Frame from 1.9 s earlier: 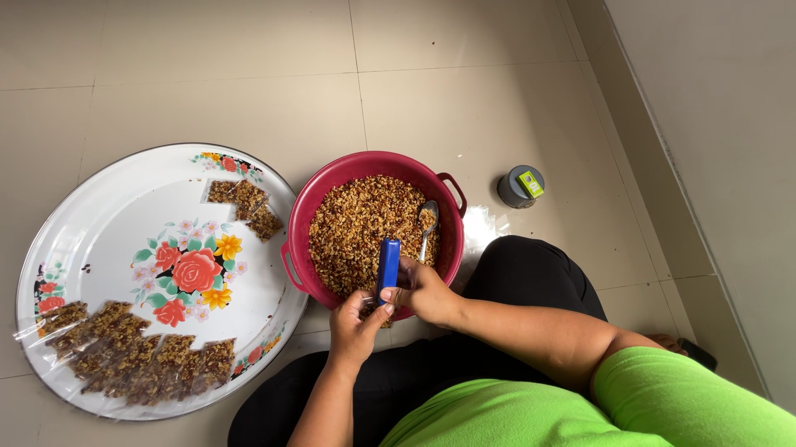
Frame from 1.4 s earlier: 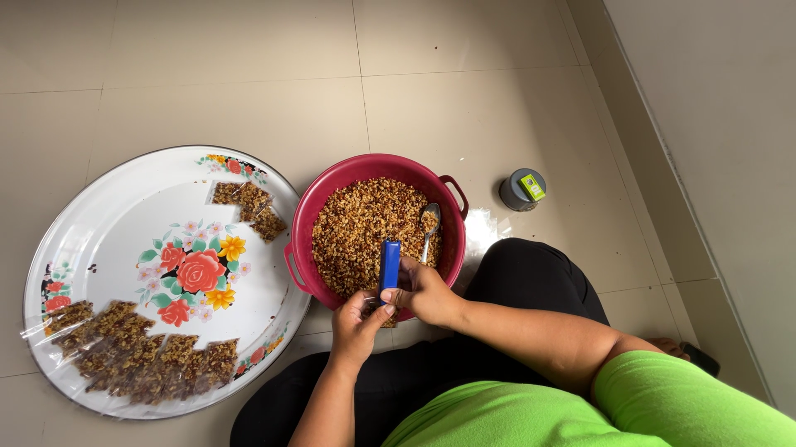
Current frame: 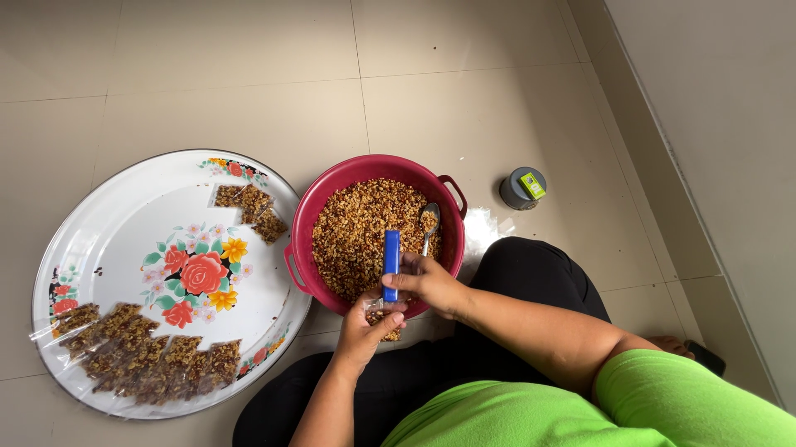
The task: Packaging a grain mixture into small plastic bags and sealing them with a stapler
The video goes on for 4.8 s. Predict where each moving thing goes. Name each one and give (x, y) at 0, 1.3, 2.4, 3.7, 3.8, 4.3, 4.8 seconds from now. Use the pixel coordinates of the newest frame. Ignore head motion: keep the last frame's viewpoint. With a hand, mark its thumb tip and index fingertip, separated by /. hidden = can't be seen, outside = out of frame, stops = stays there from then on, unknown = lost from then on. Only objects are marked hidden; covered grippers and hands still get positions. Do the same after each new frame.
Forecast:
blue stapler: (391, 263) (388, 269) (389, 270) (391, 267) (397, 259) (430, 239) (433, 256)
small plastic bag of grain: (384, 319) (380, 320) (380, 320) (381, 317) (380, 309) (366, 290) (368, 289)
left hand: (399, 314)/(391, 292) (397, 307)/(388, 309) (399, 308)/(390, 310) (393, 311)/(389, 294) (395, 319)/(383, 292) (369, 302)/(370, 290) (375, 304)/(373, 290)
right hand: (384, 279)/(388, 272) (385, 293)/(382, 277) (387, 294)/(385, 278) (385, 289)/(392, 279) (390, 281)/(392, 266) (444, 262)/(438, 227) (446, 263)/(443, 246)

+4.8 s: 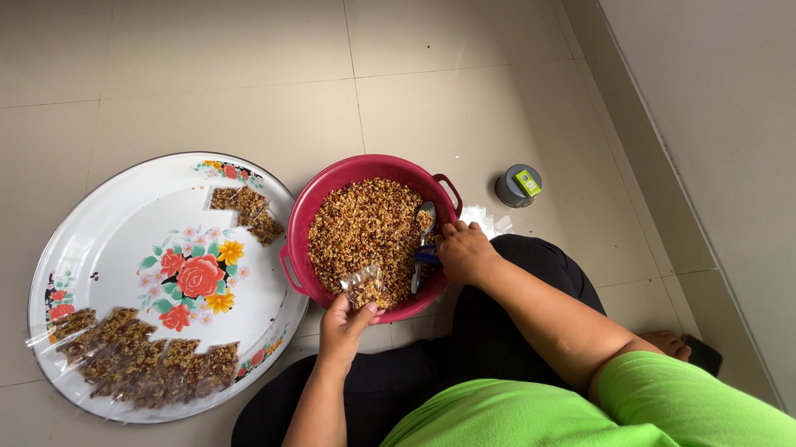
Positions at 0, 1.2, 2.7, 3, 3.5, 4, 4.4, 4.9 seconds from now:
small plastic bag of grain: (366, 289) (381, 299) (389, 312) (387, 307) (376, 289) (381, 299) (366, 288) (365, 291)
right hand: (443, 262)/(441, 245) (383, 300)/(385, 293) (380, 305)/(379, 299) (378, 292)/(378, 293) (380, 307)/(384, 299) (376, 300)/(384, 296) (383, 288)/(385, 285) (375, 303)/(382, 286)

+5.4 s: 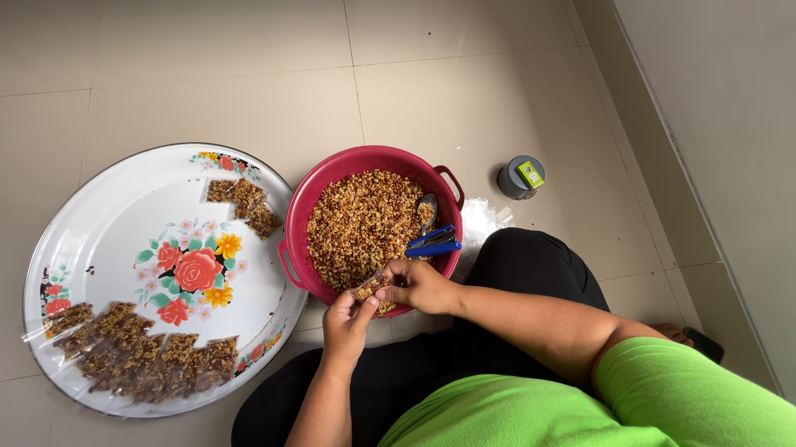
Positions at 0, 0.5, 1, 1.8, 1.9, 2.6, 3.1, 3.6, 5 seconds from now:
small plastic bag of grain: (377, 293) (379, 292) (381, 292) (371, 285) (371, 287) (376, 294) (371, 286) (378, 291) (214, 191)
left hand: (378, 294)/(376, 285) (369, 293)/(366, 292) (376, 296)/(370, 295) (380, 294)/(372, 289) (379, 295)/(371, 290) (386, 299)/(380, 289) (377, 297)/(369, 287) (387, 297)/(379, 293) (382, 304)/(385, 301)
right hand: (374, 294)/(388, 288) (375, 295)/(383, 287) (376, 295)/(383, 287) (372, 297)/(383, 291) (373, 301)/(386, 297) (376, 288)/(383, 286) (375, 301)/(380, 295) (374, 287)/(381, 286) (222, 186)/(226, 189)

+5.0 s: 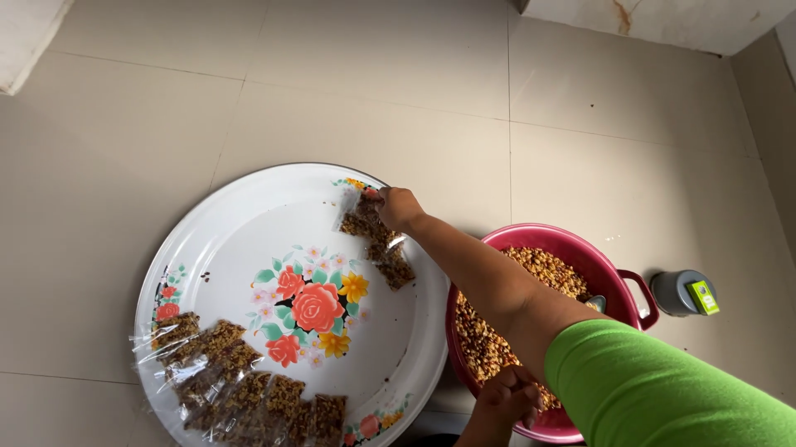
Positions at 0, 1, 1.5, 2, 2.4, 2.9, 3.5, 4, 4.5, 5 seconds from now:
small plastic bag of grain: (211, 344) (211, 344) (223, 308) (421, 410) outside outside outside outside outside outside
left hand: (535, 390)/(534, 385) (261, 324)/(258, 304) (235, 330)/(241, 321) (387, 369)/(404, 349) (517, 399)/(496, 357) (523, 397)/(518, 373) (559, 427)/(534, 369) (530, 402)/(535, 394) (522, 397)/(524, 382) (521, 401)/(525, 398)
right hand: (379, 206)/(380, 209) (593, 366)/(587, 352) (578, 351)/(571, 342) (542, 394)/(532, 367) (530, 399)/(521, 385) (546, 387)/(536, 383) (562, 415)/(568, 407) (547, 400)/(549, 389) (546, 392)/(539, 382) (557, 399)/(549, 398)

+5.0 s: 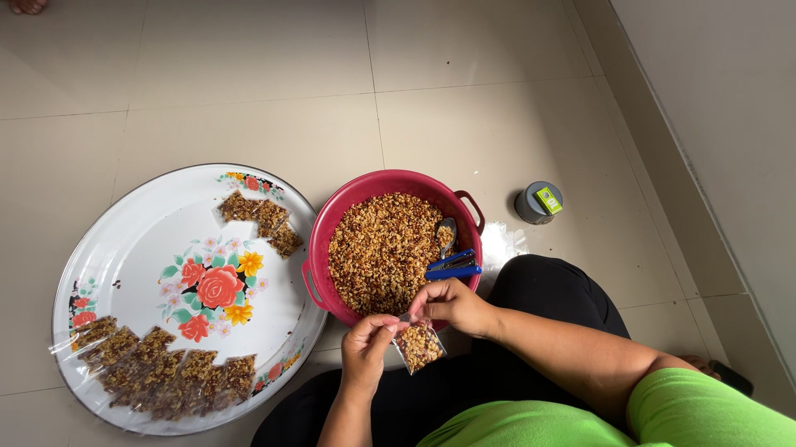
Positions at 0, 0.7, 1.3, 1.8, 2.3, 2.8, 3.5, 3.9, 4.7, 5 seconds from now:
blue stapler: (453, 267) (453, 267) (453, 267) (440, 271) (434, 263) (417, 268) (412, 278) stops
small plastic bag of grain: (418, 344) (417, 336) (411, 333) (402, 332) (404, 334) (412, 336) (417, 339) (417, 345) stops
left hand: (392, 325)/(397, 322) (398, 324)/(400, 321) (394, 320)/(395, 307) (385, 315)/(385, 311) (390, 318)/(390, 307) (399, 317)/(397, 318) (402, 317)/(399, 315) (412, 319)/(408, 300) stops
right hand: (417, 313)/(412, 315) (415, 315)/(405, 305) (412, 315)/(416, 316) (428, 291)/(436, 270) (436, 274)/(445, 265) (411, 286)/(414, 279) (405, 304)/(412, 286) (403, 307)/(410, 292) stops

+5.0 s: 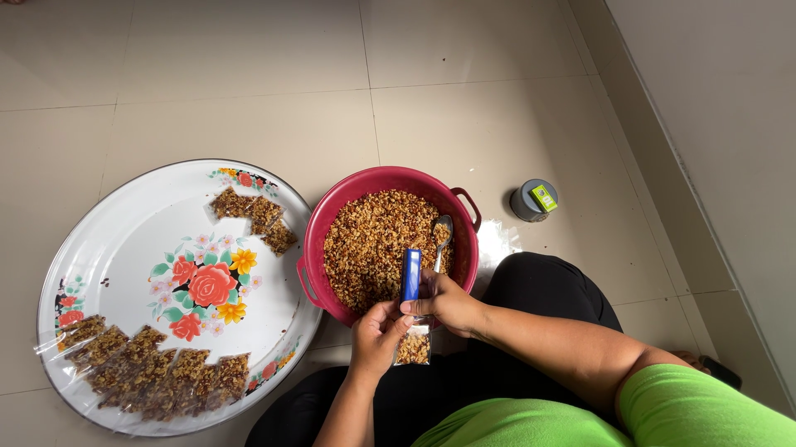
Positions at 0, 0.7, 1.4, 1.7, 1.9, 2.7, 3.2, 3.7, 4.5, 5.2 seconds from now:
small plastic bag of grain: (413, 344) (412, 343) (416, 343) (403, 329) (401, 329) (403, 330) (404, 333) stops
left hand: (409, 316)/(406, 303) (408, 317)/(406, 302) (420, 329)/(414, 316) (402, 318)/(405, 312) (402, 316)/(403, 315) (404, 317)/(402, 316) (411, 322)/(407, 314) stops
right hand: (401, 308)/(410, 291) (401, 308)/(410, 290) (400, 310)/(407, 292) (408, 289)/(410, 276) (405, 297)/(409, 282) (403, 302)/(409, 282) (401, 310)/(407, 289) stops

